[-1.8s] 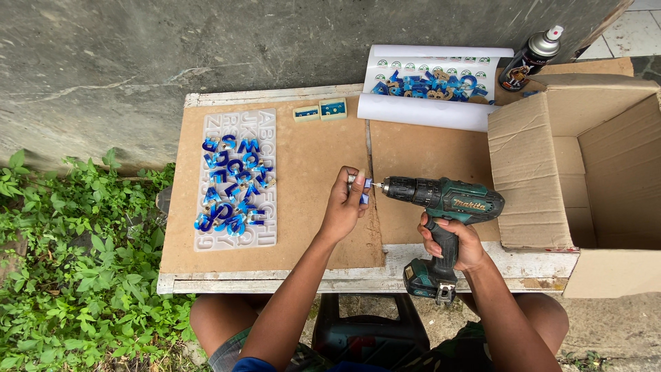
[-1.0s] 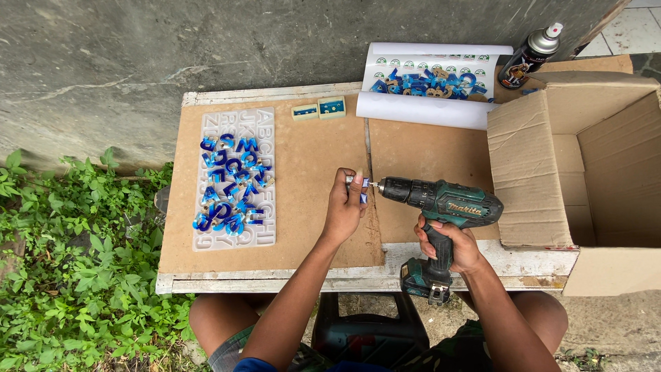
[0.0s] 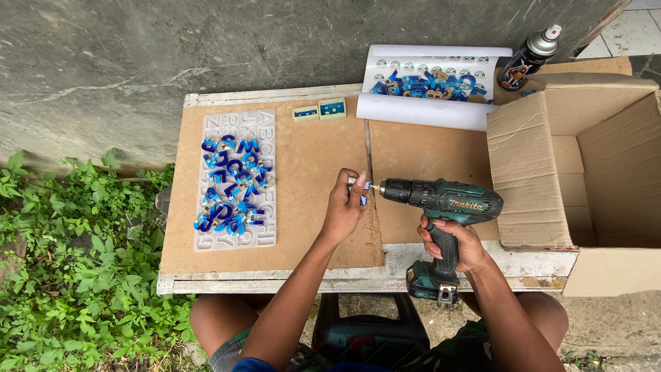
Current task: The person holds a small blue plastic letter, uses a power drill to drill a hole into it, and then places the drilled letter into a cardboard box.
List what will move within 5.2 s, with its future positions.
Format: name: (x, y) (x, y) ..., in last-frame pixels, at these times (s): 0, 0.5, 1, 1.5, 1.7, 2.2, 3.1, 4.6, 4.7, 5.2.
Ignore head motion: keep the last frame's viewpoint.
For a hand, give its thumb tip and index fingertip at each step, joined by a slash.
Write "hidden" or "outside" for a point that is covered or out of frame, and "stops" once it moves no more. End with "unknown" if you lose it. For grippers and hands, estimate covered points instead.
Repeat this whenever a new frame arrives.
teal and black cordless drill: (445, 212) (445, 211) (446, 210) (447, 210) (444, 211) (447, 210) (450, 209) (426, 187) stops
blue plastic letter M: (364, 189) (364, 189) (364, 188) (364, 188) (363, 187) (364, 188) (352, 199) (342, 194) (343, 195) (356, 204)
left hand: (360, 175)/(361, 182) (360, 176)/(361, 184) (360, 174)/(362, 183) (361, 175)/(363, 183) (358, 175)/(361, 181) (358, 175)/(361, 181) (353, 167)/(355, 187) (353, 182)/(350, 190) (358, 187)/(352, 191) (368, 211)/(360, 195)
right hand: (438, 223)/(422, 223) (437, 220)/(422, 222) (439, 219)/(423, 221) (440, 218)/(424, 221) (436, 220)/(421, 221) (440, 218)/(424, 221) (450, 222)/(429, 218) (422, 193)/(407, 196) (421, 193)/(407, 196) (414, 191)/(413, 203)

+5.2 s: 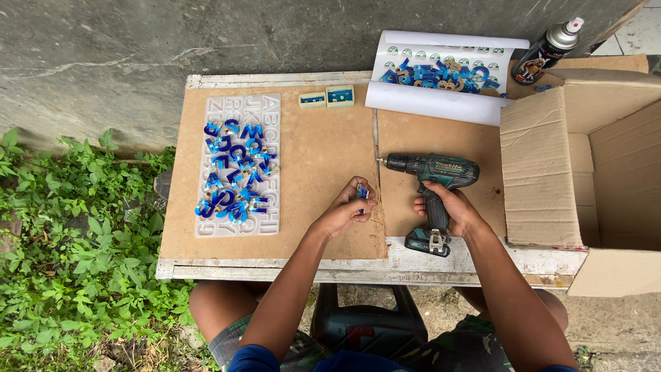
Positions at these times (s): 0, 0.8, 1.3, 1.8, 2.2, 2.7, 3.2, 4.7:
teal and black cordless drill: (434, 180) (340, 186) (340, 186) (340, 186) (340, 186) (340, 186) (439, 178) (457, 197)
blue plastic letter M: (362, 194) (396, 184) (375, 210) (443, 154) (439, 162) (439, 162) hidden hidden
left hand: (374, 202)/(367, 186) (415, 193)/(392, 172) (316, 214)/(321, 226) (270, 244)/(263, 234) (279, 237)/(280, 232) (337, 208)/(336, 202) (360, 186)/(355, 175) (362, 182)/(370, 185)
right hand: (422, 183)/(419, 196) (426, 175)/(410, 174) (376, 191)/(366, 198) (433, 147)/(436, 152) (433, 137)/(428, 130) (396, 195)/(424, 201) (423, 203)/(428, 200) (434, 226)/(444, 210)

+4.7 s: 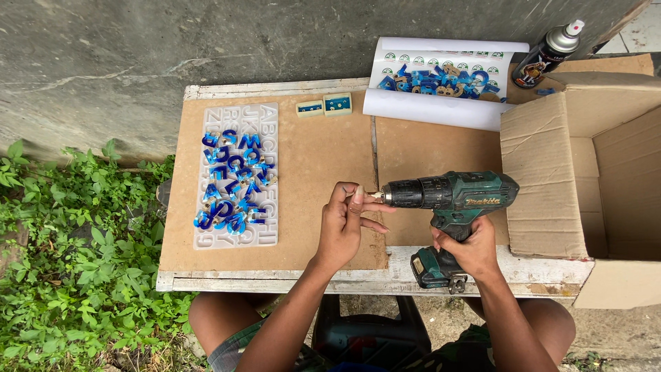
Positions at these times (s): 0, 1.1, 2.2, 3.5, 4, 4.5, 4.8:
teal and black cordless drill: (454, 209) (459, 207) (461, 208) (443, 185) (441, 189) (444, 195) (441, 195)
small dark blue plastic letter: (263, 178) (263, 178) (263, 178) hidden hidden (334, 196) (353, 189)
left hand: (358, 194)/(367, 196) (373, 199)/(380, 192) (370, 201)/(377, 201) (284, 190)/(282, 193) (277, 181)/(260, 172) (328, 194)/(331, 187) (344, 185)/(350, 180)
right hand: (434, 236)/(444, 219) (434, 237)/(444, 216) (440, 237)/(448, 218) (453, 199)/(435, 183) (450, 198)/(431, 187) (441, 209)/(425, 190) (437, 209)/(419, 193)

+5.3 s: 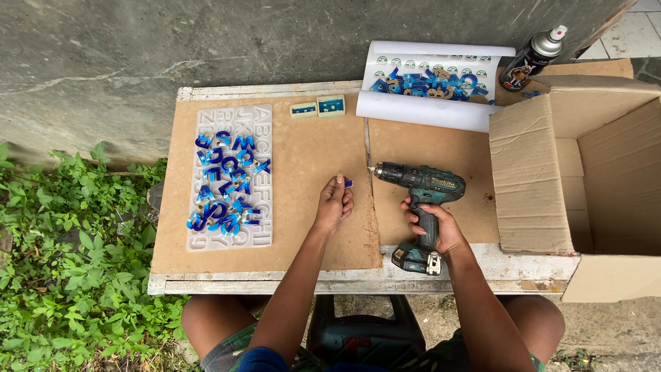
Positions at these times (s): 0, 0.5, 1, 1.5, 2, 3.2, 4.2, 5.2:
teal and black cordless drill: (426, 194) (426, 196) (435, 203) stops
right hand: (423, 206)/(406, 198) (422, 211)/(404, 201) (428, 219)/(411, 212) (431, 220)/(414, 214) stops

